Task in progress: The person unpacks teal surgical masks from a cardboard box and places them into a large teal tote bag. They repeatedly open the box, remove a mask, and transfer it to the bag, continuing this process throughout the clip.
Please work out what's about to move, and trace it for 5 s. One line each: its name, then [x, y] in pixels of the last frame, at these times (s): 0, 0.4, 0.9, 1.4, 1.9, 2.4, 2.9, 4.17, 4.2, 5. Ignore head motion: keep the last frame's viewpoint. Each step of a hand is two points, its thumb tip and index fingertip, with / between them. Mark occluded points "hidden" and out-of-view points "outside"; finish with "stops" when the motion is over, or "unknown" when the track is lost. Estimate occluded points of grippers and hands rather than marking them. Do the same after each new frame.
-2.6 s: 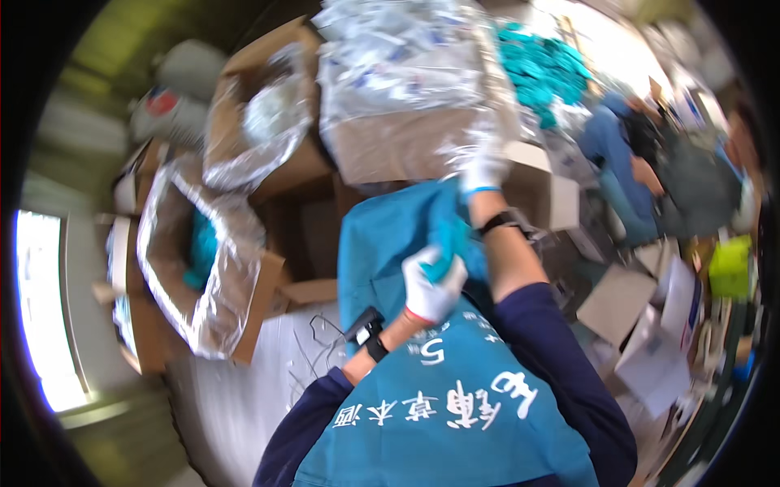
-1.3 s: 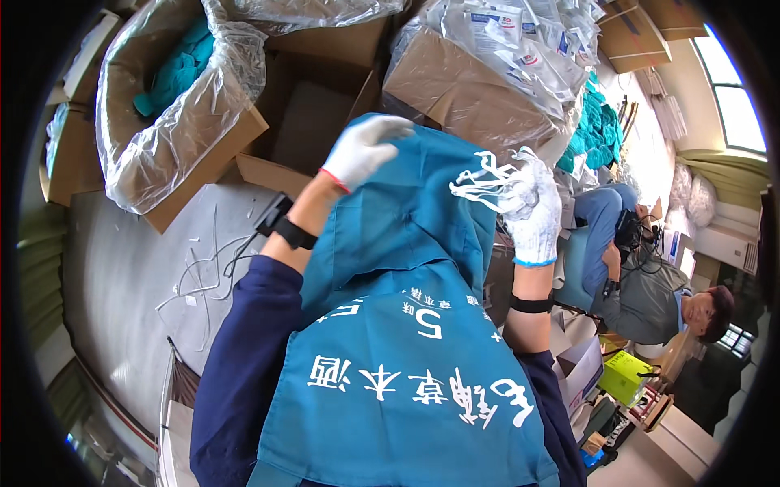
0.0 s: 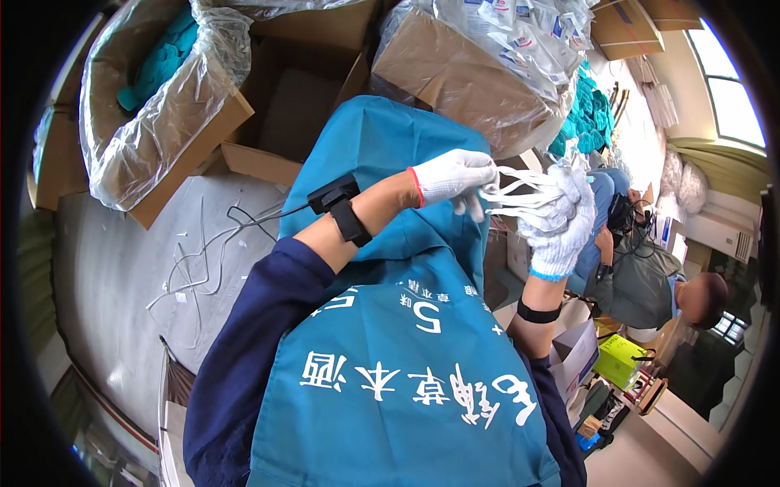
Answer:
bundle of white elastic straps: [522, 192] [508, 200] [449, 269] [559, 231] [513, 215] [514, 208] [506, 197] [528, 227] [533, 231] [475, 189]
left hand: [498, 171]/[499, 190] [481, 206]/[478, 212] [431, 279]/[435, 276] [348, 160]/[332, 183] [477, 220]/[474, 217] [487, 219]/[486, 240] [478, 214]/[472, 216] [290, 160]/[287, 159] [287, 150]/[288, 144] [439, 205]/[441, 208]
right hand: [580, 169]/[579, 199] [571, 169]/[565, 193] [440, 279]/[458, 281] [557, 228]/[550, 251] [549, 191]/[540, 199] [529, 198]/[509, 193] [508, 197]/[493, 183] [544, 228]/[535, 248] [549, 221]/[541, 239] [506, 179]/[501, 188]

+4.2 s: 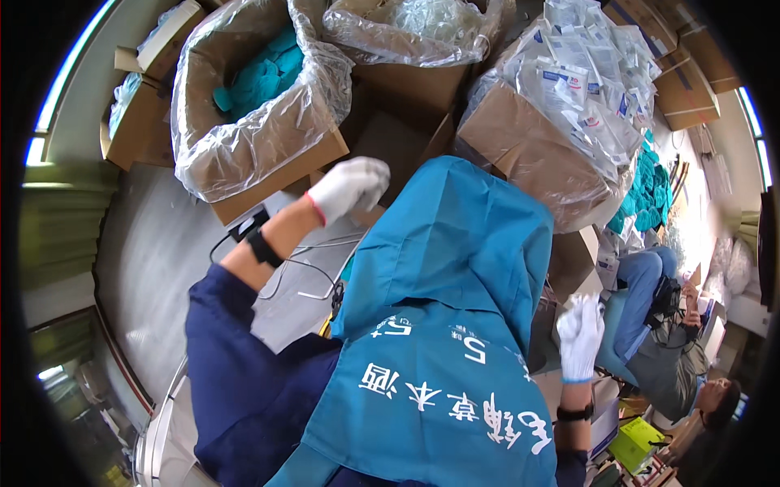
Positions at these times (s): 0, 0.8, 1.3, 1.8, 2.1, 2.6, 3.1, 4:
bundle of white elastic straps: [575, 304] [531, 260] [517, 250] [462, 164] outside hidden hidden hidden
empty white and blue mask box: [573, 262] [573, 262] [573, 262] [573, 262] [573, 262] [567, 262] [576, 319] [522, 228]
left hand: [377, 195]/[378, 190] [498, 269]/[499, 272] [510, 258]/[504, 238] [462, 136]/[454, 143] outside [441, 178]/[427, 150] [522, 218]/[531, 188] [459, 179]/[461, 163]
right hand: [591, 297]/[580, 313] [559, 254]/[553, 261] [550, 254]/[522, 232] [529, 269]/[499, 260] [553, 277]/[543, 270] [529, 277]/[529, 276] [595, 330]/[592, 332] [563, 273]/[618, 245]

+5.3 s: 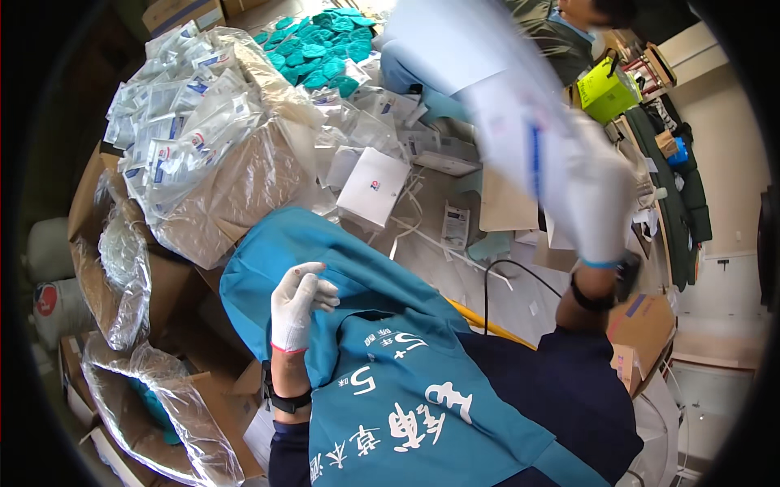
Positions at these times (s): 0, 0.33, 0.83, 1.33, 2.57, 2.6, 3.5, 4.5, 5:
empty white and blue mask box: [512, 110] [625, 99] [557, 148] [566, 138] [569, 168] stops
full white and blue mask box: [372, 186] [372, 186] [372, 186] [372, 186] [374, 187] [373, 188] [377, 188] [375, 187] [409, 193]
left hand: [308, 272]/[320, 266] [320, 270]/[331, 267] [329, 287]/[336, 286] [333, 279]/[337, 281] [301, 217]/[297, 206] [301, 217]/[297, 206] unknown
right hand: [566, 136]/[565, 109] [627, 161]/[636, 147] [538, 181]/[546, 177] [558, 166]/[573, 157] [377, 213]/[386, 213] [378, 214]/[388, 213] [387, 213]/[402, 202] [390, 187]/[392, 189] [421, 173]/[424, 174]

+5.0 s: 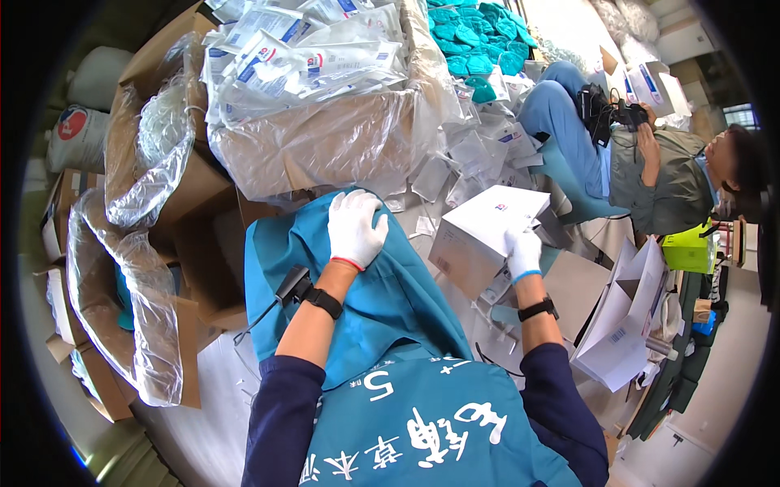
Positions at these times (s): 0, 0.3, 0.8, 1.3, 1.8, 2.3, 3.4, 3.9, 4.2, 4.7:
full white and blue mask box: [487, 237] [514, 232] outside [308, 455] [346, 415] [358, 403] [356, 434] [349, 463] [347, 484] [338, 435]
white plastic mask packets: hidden hidden [307, 416] [319, 384] [339, 350] [348, 330] [331, 348] [307, 365] [296, 377] [299, 342]
left hand: [387, 217]/[380, 205] [467, 263]/[454, 194] [220, 388]/[220, 363] [149, 362]/[159, 332] [290, 304]/[255, 258] [301, 279]/[304, 268] [293, 288]/[284, 295] [256, 369]/[229, 324] [200, 406]/[173, 366] [240, 349]/[244, 345]
right hand: [510, 229]/[511, 230] [565, 218]/[565, 197] [333, 456]/[315, 414] [346, 295]/[342, 248] [379, 230]/[391, 235] [362, 267]/[380, 243] [424, 305]/[428, 292] [396, 290]/[424, 276] [400, 290]/[427, 274] [405, 280]/[428, 268]

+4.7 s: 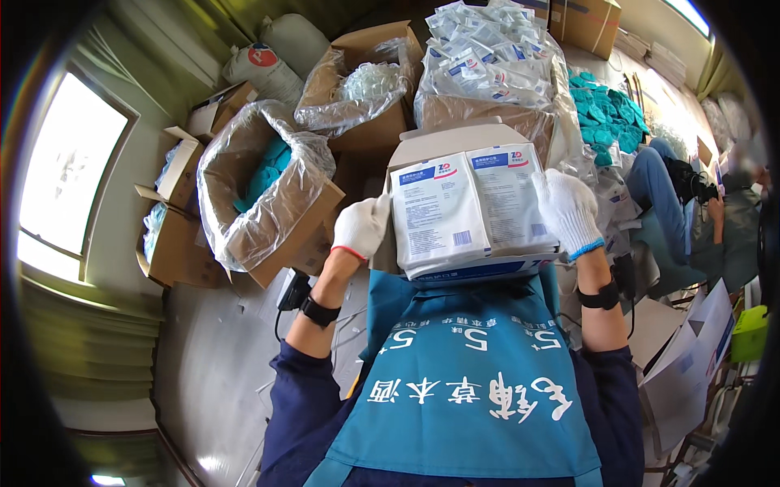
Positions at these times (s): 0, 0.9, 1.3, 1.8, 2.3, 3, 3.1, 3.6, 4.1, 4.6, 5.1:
full white and blue mask box: [469, 209] [475, 200] [485, 205] [483, 202] [482, 202] [478, 207] [483, 220] stops
white plastic mask packets: [439, 211] [450, 193] [456, 207] [455, 202] [459, 198] [456, 190] [452, 186] [469, 137] [498, 174] [495, 183] [489, 185]
left hand: [386, 200]/[381, 213] [403, 183]/[398, 197] [406, 199]/[404, 212] [405, 196]/[403, 210] [408, 191]/[406, 205] [407, 176]/[405, 170] [405, 176]/[405, 171] [447, 145]/[419, 109] [489, 183]/[485, 160] [493, 159]/[482, 129] [497, 156]/[500, 147]
right hand: [535, 175]/[549, 189] [545, 184]/[555, 193] [557, 204]/[564, 211] [554, 196]/[561, 205] [556, 195]/[562, 206] [500, 185]/[493, 172] [488, 193]/[481, 183] [497, 179]/[500, 134] [515, 160]/[523, 93] [523, 144]/[525, 142] [526, 147]/[515, 138]

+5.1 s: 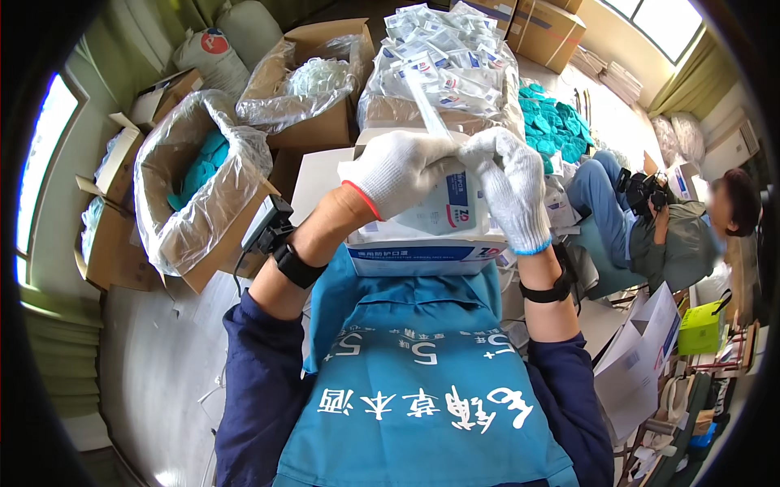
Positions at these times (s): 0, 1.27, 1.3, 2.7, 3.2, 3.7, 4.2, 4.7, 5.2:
white plastic mask packets: [439, 195] [438, 169] [439, 169] [440, 149] [437, 107] [486, 124] [472, 135] [475, 126] [539, 71]
pair of teal face masks: hidden hidden hidden [454, 108] [424, 87] [419, 163] [421, 158] [341, 115] [317, 100]
left hand: [450, 166]/[453, 157] [450, 148]/[449, 127] [449, 148]/[448, 127] [405, 106]/[403, 118] [353, 101]/[360, 111] [354, 124]/[382, 120] [398, 183]/[419, 150] [277, 124]/[294, 85] [258, 110]/[269, 107]
right hand: [481, 159]/[471, 150] [474, 135]/[475, 130] [476, 135]/[476, 129] [499, 97]/[479, 92] [443, 184]/[456, 115] [484, 159]/[491, 141] [475, 167]/[481, 155] [500, 169]/[507, 160] [565, 104]/[574, 111]

